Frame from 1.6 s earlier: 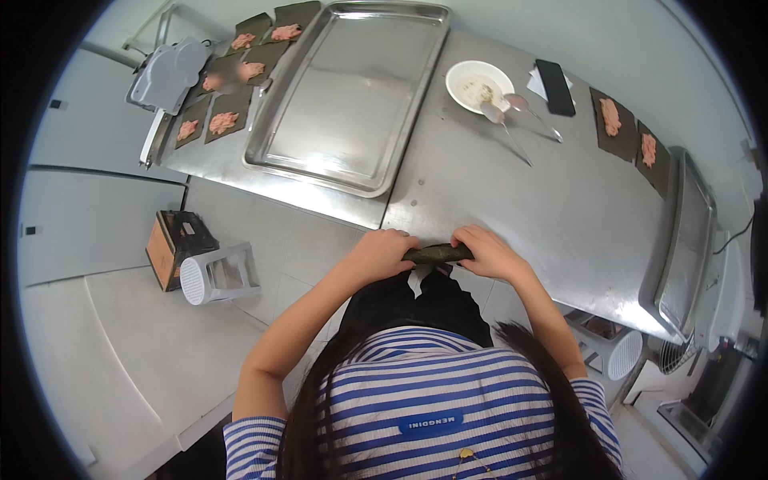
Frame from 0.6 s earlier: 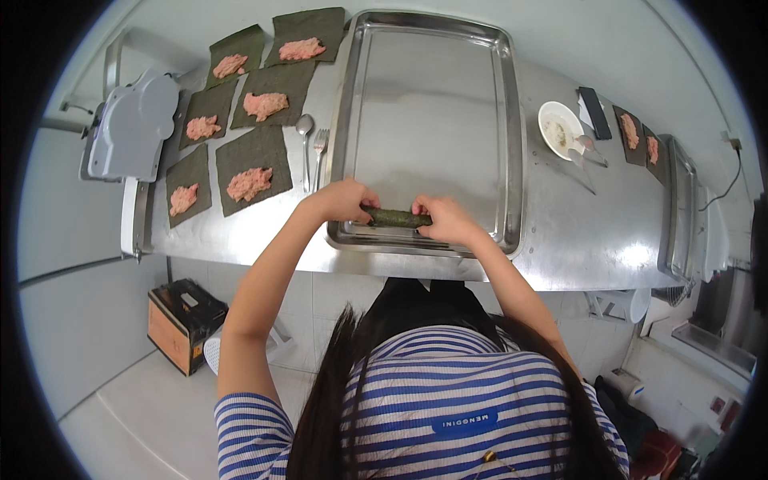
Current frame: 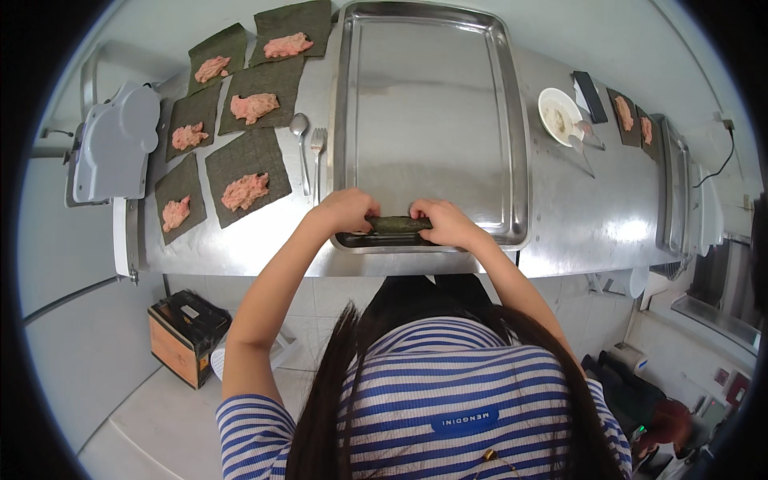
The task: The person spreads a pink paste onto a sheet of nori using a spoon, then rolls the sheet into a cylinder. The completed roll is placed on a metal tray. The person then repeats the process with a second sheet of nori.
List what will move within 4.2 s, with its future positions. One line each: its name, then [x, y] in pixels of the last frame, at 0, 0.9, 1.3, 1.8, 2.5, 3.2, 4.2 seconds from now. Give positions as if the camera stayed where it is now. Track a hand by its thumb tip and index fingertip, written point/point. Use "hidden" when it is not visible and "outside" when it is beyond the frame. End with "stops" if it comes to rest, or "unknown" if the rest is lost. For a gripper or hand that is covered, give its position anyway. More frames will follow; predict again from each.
left hand: [364, 229]/[372, 217] [361, 230]/[375, 220] [378, 231]/[390, 220] [377, 230]/[389, 218] [352, 233]/[367, 219] [339, 215]/[353, 202] [290, 219]/[275, 206]
right hand: [424, 231]/[417, 216] [449, 229]/[440, 212] [436, 234]/[428, 223] [435, 247]/[432, 219] [420, 243]/[416, 218] [497, 220]/[498, 195] [579, 201]/[576, 192]

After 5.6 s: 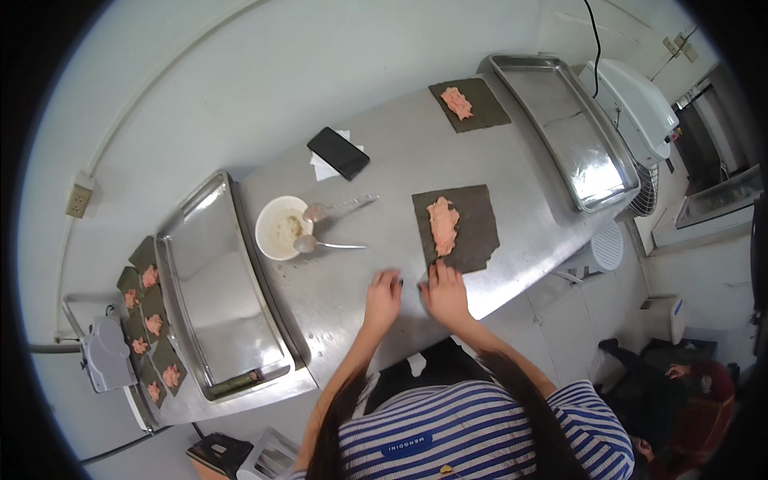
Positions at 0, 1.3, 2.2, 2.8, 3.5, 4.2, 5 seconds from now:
nori sheet with pink paste: [456, 229] [361, 318] [351, 321] stops
metal spoon: [322, 245] [364, 269] [322, 312] [322, 318] [320, 323] [315, 331] [315, 313]
left hand: [397, 283]/[396, 271] [354, 344]/[347, 340] [336, 346]/[319, 333] [340, 349]/[324, 336] stops
right hand: [422, 287]/[433, 269] [384, 264]/[376, 269] [345, 291]/[338, 292] [349, 304]/[352, 302] [348, 302]/[341, 300] [340, 317]/[345, 313] [337, 292]/[338, 288]

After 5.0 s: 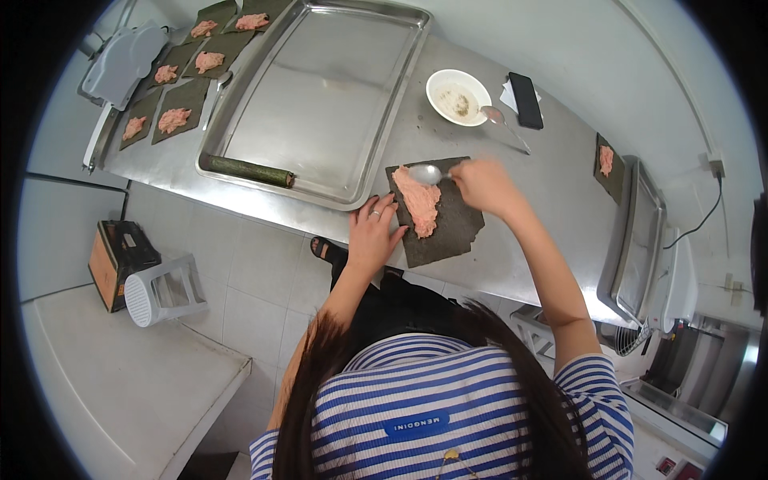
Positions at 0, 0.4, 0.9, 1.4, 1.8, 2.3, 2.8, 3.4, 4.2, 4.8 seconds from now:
metal spoon: [442, 175] [439, 223] [433, 241] [446, 246] [435, 200] [439, 240] [437, 254] [449, 237] [436, 215] [441, 195]
right hand: [458, 179]/[456, 178] [456, 236]/[456, 230] [448, 257]/[447, 244] [468, 254]/[458, 237] [451, 212]/[448, 202] [460, 246]/[456, 242] [456, 268]/[453, 259] [472, 250]/[461, 238] [451, 232]/[446, 219] [464, 202]/[450, 192]

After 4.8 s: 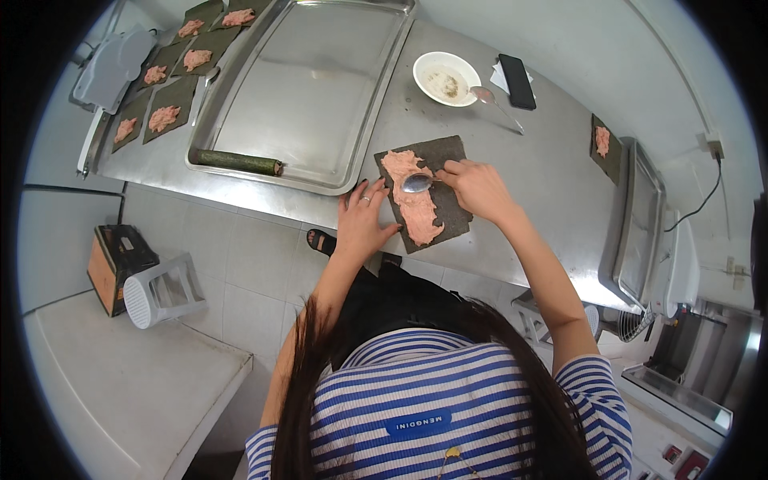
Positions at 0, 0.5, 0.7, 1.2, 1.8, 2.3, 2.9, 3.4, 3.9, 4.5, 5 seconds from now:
metal spoon: [432, 180] [422, 144] [421, 161] [412, 159] [433, 157] [426, 195] [425, 201] [435, 236] [456, 231] [448, 229] [427, 167]
left hand: [393, 227]/[385, 191] [394, 228]/[385, 192] [394, 227]/[385, 191] [393, 227]/[386, 192] [394, 227]/[386, 191] [392, 228]/[379, 176] stops
right hand: [456, 185]/[440, 176] [440, 153]/[432, 146] [438, 175]/[436, 168] [426, 161]/[425, 158] [449, 165]/[449, 163] [447, 200]/[446, 198] [450, 211]/[441, 203] [453, 244]/[452, 239] [474, 237]/[469, 231] [472, 233]/[459, 228] [449, 175]/[438, 167]

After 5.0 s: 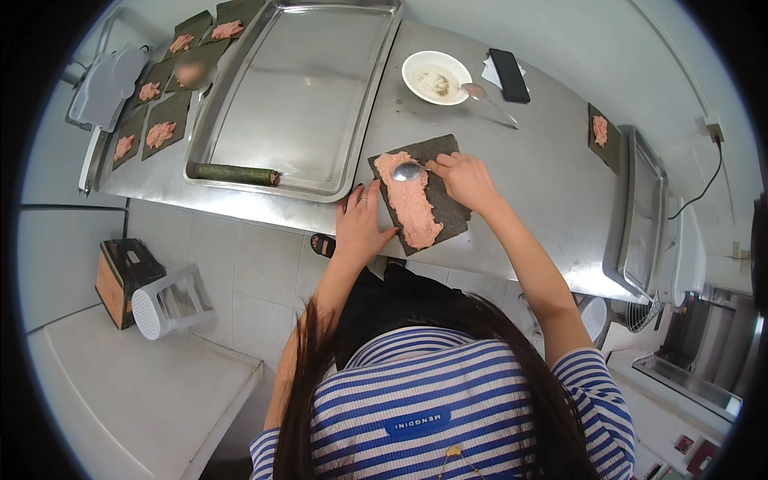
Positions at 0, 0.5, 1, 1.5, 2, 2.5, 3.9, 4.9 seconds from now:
metal spoon: [422, 168] [432, 151] [407, 171] [423, 193] [428, 221] [434, 225] [430, 154] [425, 171]
right hand: [445, 175]/[433, 167] [449, 153]/[442, 151] [428, 174]/[422, 171] [444, 198]/[438, 195] [451, 216]/[445, 216] [460, 230]/[447, 228] [446, 163]/[439, 157] [443, 181]/[441, 176]

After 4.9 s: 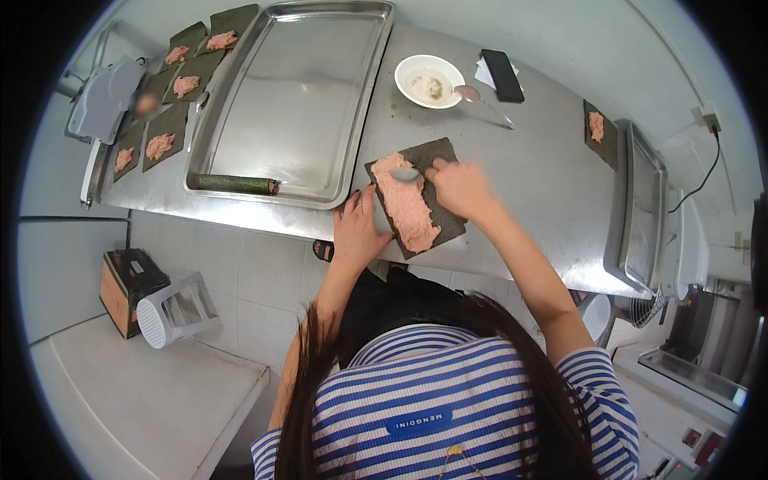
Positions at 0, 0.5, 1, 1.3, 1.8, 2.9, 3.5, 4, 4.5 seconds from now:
metal spoon: [421, 174] [427, 225] [437, 237] [429, 247] [452, 235] [446, 239] [423, 175] [416, 154] [434, 194]
right hand: [440, 184]/[438, 179] [449, 237]/[445, 230] [458, 248]/[451, 238] [446, 260]/[446, 253] [471, 244]/[465, 236] [470, 243]/[459, 237] [441, 178]/[430, 172] [442, 158]/[433, 154] [456, 201]/[449, 201]

